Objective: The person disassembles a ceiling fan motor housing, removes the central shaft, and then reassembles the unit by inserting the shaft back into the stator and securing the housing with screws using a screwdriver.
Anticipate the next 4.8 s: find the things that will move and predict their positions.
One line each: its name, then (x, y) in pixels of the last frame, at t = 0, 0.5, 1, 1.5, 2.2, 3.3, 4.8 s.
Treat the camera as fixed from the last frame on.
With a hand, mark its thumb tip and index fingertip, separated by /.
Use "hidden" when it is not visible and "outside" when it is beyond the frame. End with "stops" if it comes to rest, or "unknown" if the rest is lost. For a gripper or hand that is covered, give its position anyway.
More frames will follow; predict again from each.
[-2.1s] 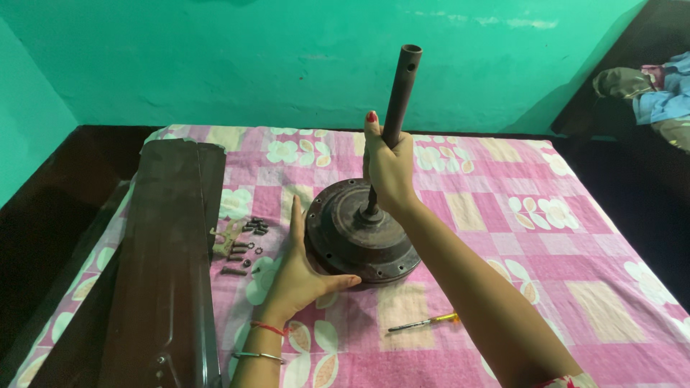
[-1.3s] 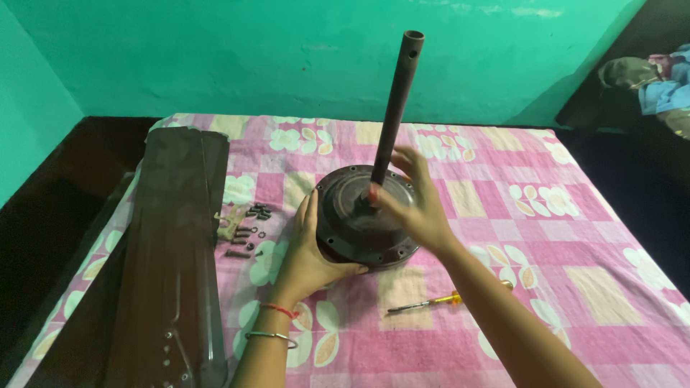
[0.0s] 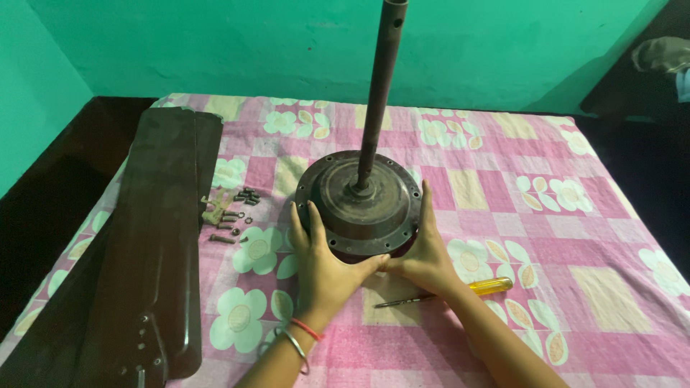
yellow-handled screwdriver: (446, 294) (446, 294) (446, 294) (446, 294) (446, 294) (357, 211) (367, 197)
left hand: (381, 258)/(304, 202) (365, 260)/(303, 182) (372, 257)/(306, 190) (378, 256)/(307, 200) (371, 259)/(304, 194) (320, 234)/(320, 207) (393, 181)/(374, 143)
right hand: (372, 264)/(430, 179) (368, 266)/(426, 183) (368, 265)/(426, 185) (369, 263)/(426, 184) (369, 265)/(426, 184) (395, 218)/(392, 215) (367, 268)/(429, 201)

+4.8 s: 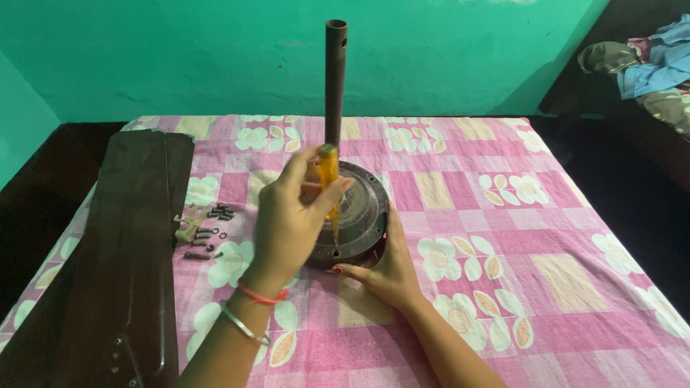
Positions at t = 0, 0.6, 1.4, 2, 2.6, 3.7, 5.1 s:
yellow-handled screwdriver: (332, 203) (315, 209) (290, 237) (369, 198) (302, 192) (305, 184) (338, 193)
left hand: (348, 184)/(328, 150) (321, 197)/(315, 124) (288, 232)/(260, 217) (405, 166)/(377, 196) (318, 154)/(314, 188) (320, 140)/(320, 177) (369, 155)/(356, 184)

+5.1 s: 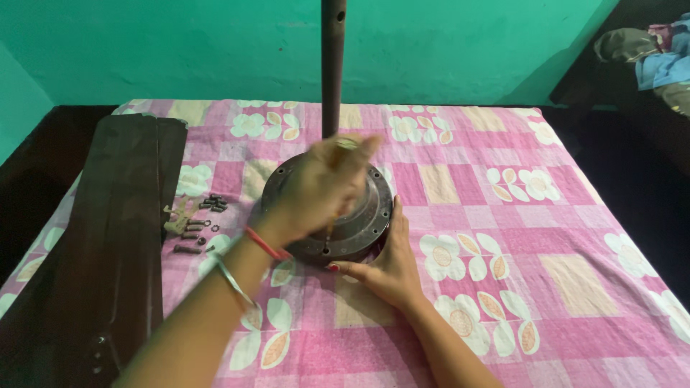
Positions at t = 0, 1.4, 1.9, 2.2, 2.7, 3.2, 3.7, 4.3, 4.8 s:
yellow-handled screwdriver: (337, 191) (316, 204) (363, 183) (369, 184) (329, 200) (367, 204) (324, 198) (327, 214) (263, 311)
left hand: (372, 151)/(357, 182) (343, 154)/(326, 191) (400, 161)/(376, 193) (405, 164)/(378, 189) (360, 162)/(338, 188) (409, 176)/(395, 202) (361, 163)/(351, 198) (374, 162)/(360, 202) (352, 330)/(321, 305)
right hand: (334, 270)/(402, 196) (327, 271)/(392, 196) (329, 271)/(393, 196) (327, 273)/(391, 200) (330, 270)/(396, 200) (339, 276)/(372, 209) (339, 266)/(354, 222) (362, 269)/(350, 255) (360, 263)/(351, 243)

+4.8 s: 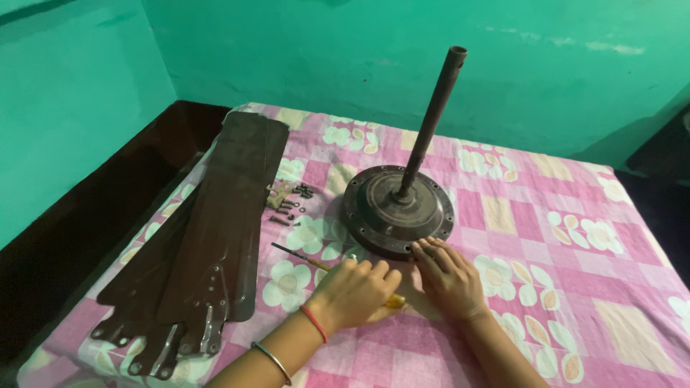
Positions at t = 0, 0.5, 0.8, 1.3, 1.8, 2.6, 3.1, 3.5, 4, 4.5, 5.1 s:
yellow-handled screwdriver: (343, 275) (331, 296) stops
small metal washer: (302, 209) hidden hidden hidden (409, 250) (406, 251) (406, 251) (406, 251) hidden hidden hidden
dark metal screw: (281, 211) (281, 211) (281, 211) (281, 211) (281, 211) (281, 211) (274, 210) (301, 206) (413, 242) stops
left hand: (409, 312)/(386, 285) (305, 210)/(302, 211) (302, 211)/(299, 212) (395, 254)/(397, 245) (405, 258)/(407, 244) (377, 229)/(377, 217) (281, 209)/(269, 208) (310, 207)/(305, 204) (409, 247)/(411, 235) (408, 249)/(410, 236) (409, 255)/(412, 245)

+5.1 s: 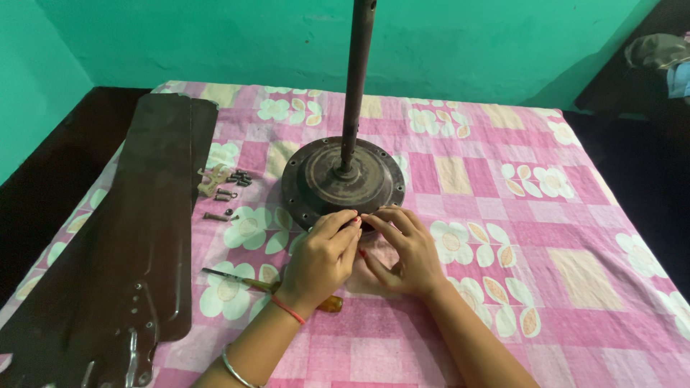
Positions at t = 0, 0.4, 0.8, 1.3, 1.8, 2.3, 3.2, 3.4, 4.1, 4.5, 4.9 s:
yellow-handled screwdriver: (274, 289) (274, 289) (274, 289) (281, 262) (318, 207) (357, 180) (359, 177) (363, 181) (363, 165) (375, 161) (371, 171)
left hand: (357, 234)/(359, 223) (352, 240)/(361, 223) (338, 257)/(338, 238) (277, 279)/(280, 260) (325, 216)/(250, 122) (368, 185)/(335, 98) (370, 180)/(344, 92) (384, 175)/(359, 96) (378, 145)/(366, 81) (395, 144)/(387, 81) (397, 141)/(388, 81)
right hand: (368, 251)/(367, 218) (364, 239)/(363, 222) stops

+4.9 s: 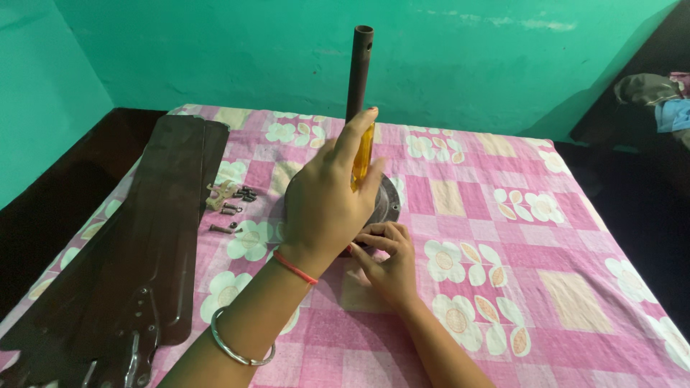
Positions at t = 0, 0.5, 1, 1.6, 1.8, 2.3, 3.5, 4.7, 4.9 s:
yellow-handled screwdriver: (358, 183) (360, 179) (354, 177) (356, 175) (356, 173) (355, 176) (355, 177) (369, 173) (368, 171)
left hand: (382, 158)/(372, 107) (380, 150)/(373, 100) (376, 159)/(370, 109) (379, 152)/(370, 105) (381, 151)/(367, 109) (382, 155)/(368, 114) (377, 145)/(370, 109) (388, 165)/(384, 114) (384, 164)/(381, 114)

